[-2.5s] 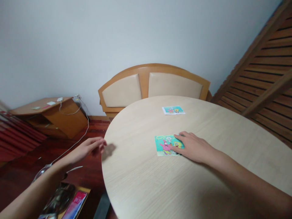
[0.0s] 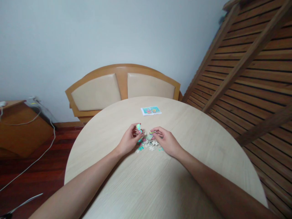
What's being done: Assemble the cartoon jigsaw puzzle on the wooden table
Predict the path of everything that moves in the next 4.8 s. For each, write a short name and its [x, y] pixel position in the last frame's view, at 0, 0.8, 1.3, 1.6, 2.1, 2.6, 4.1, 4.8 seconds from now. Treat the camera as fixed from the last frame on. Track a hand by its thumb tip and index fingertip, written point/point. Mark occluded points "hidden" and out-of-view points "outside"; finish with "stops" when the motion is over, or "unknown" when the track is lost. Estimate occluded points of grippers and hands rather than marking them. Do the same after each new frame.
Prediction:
cartoon jigsaw puzzle pieces: [147, 141] [147, 142] [159, 144] [159, 141] [157, 143] [154, 145] [153, 144] [147, 143]
left hand: [145, 134]/[141, 125] [147, 144]/[146, 143] [148, 133]/[148, 136] [152, 142]/[152, 138] [157, 143]/[153, 135] [152, 140]/[152, 142] [146, 136]/[143, 141] [144, 136]/[146, 136]
right hand: [153, 134]/[150, 132] [151, 138]/[154, 139] [158, 126]/[160, 133] [157, 125]/[155, 131] [157, 128]/[151, 126] [157, 145]/[153, 140] [161, 137]/[159, 137] [151, 146]/[147, 143]

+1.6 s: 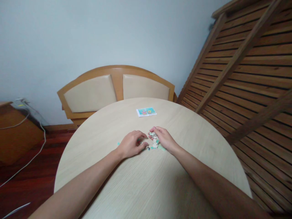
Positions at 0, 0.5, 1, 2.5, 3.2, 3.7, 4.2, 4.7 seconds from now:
cartoon jigsaw puzzle pieces: [154, 142] [151, 143] [149, 146] [148, 144] [142, 144] [146, 145] stops
left hand: [146, 143]/[147, 139] [151, 143]/[148, 136] [147, 141]/[147, 143] [140, 137]/[138, 142] [139, 137]/[141, 137] [138, 139]/[140, 139] [138, 136]/[139, 138] [145, 138]/[142, 141]
right hand: [151, 126]/[150, 132] [151, 129]/[145, 128] [152, 145]/[148, 141] [156, 138]/[153, 138] [146, 147]/[142, 144] [151, 138]/[147, 134] [149, 139]/[147, 138] [145, 141]/[144, 141]

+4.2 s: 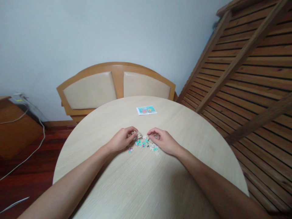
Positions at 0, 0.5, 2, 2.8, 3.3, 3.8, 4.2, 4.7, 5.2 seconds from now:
left hand: [138, 134]/[139, 135] [145, 136]/[142, 139] [139, 140]/[142, 139] [134, 139]/[135, 140] [126, 144]/[127, 137] [134, 141]/[136, 141] [116, 147]/[118, 143] [127, 142]/[129, 141] [136, 143]/[138, 139]
right hand: [149, 137]/[147, 136] [144, 139]/[144, 139] [152, 149]/[149, 137] [155, 134]/[151, 131] [161, 150]/[157, 138] [156, 137]/[152, 136] [165, 151]/[159, 140] [160, 141]/[158, 144] [158, 140]/[156, 135]

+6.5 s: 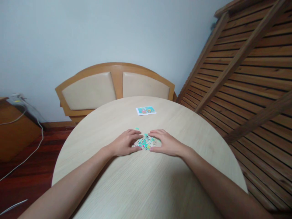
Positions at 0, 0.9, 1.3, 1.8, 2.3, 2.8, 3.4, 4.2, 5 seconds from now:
cartoon jigsaw puzzle pieces: [146, 142] [145, 141] [144, 140] [142, 140] [140, 140] [140, 139] [142, 139] [116, 138] [108, 120]
left hand: [141, 148]/[144, 138] [142, 144]/[145, 137] [138, 134]/[140, 133] [133, 144]/[137, 136] [134, 138]/[137, 138] [135, 135]/[136, 136] [134, 132]/[135, 129] [110, 113]/[120, 116] [122, 126]/[117, 117]
right hand: [150, 150]/[147, 135] [144, 144]/[142, 138] [150, 133]/[149, 131] [152, 154]/[148, 133] [147, 143]/[147, 139] [149, 135]/[147, 134] [150, 154]/[147, 132] [108, 145]/[115, 130] [122, 113]/[120, 115]

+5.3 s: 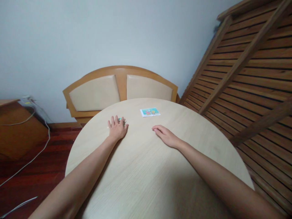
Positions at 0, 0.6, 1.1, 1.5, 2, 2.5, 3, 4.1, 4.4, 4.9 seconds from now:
cartoon jigsaw puzzle pieces: [119, 122] [122, 125] [122, 125] [122, 125] [122, 125] [124, 123] [131, 124] [157, 142] [157, 141] [151, 140]
left hand: [127, 124]/[123, 118] [153, 135]/[152, 127] [152, 137]/[151, 127] unknown
right hand: [155, 130]/[151, 130] [159, 134]/[160, 126] [158, 138]/[158, 127] unknown

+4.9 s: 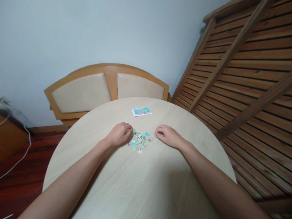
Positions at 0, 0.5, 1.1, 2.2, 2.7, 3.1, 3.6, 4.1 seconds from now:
left hand: [133, 130]/[133, 134] [129, 131]/[129, 133] [135, 135]/[136, 137] [136, 136]/[136, 135] [136, 136]/[137, 137] [133, 130]/[135, 131] [133, 128]/[134, 130] [141, 138]/[142, 138]
right hand: [156, 133]/[155, 136] [151, 139]/[149, 136] [150, 140]/[147, 139] [152, 136]/[150, 137] [154, 131]/[152, 132] [155, 134]/[153, 134] [151, 138]/[149, 137] [150, 140]/[149, 140]

